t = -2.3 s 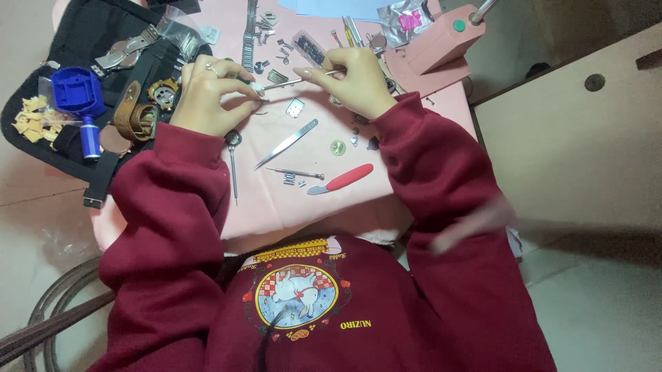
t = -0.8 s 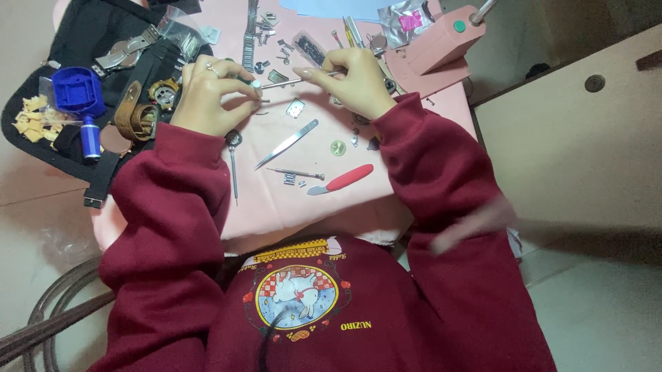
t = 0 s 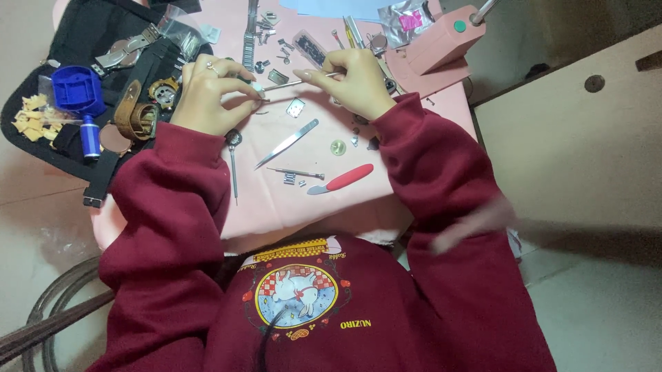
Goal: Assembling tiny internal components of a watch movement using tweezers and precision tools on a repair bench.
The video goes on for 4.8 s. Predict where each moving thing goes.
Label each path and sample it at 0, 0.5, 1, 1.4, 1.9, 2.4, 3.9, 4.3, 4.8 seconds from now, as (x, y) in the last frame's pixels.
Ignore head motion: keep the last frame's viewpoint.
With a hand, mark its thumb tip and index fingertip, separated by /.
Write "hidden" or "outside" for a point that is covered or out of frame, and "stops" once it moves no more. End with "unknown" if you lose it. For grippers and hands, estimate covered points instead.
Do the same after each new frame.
right hand: (298, 75)/(340, 86) (298, 75)/(337, 87) (299, 75)/(340, 86) (300, 72)/(339, 85) (299, 76)/(336, 90) (300, 72)/(337, 85) (302, 69)/(326, 72) (300, 71)/(325, 78) (300, 70)/(328, 80)

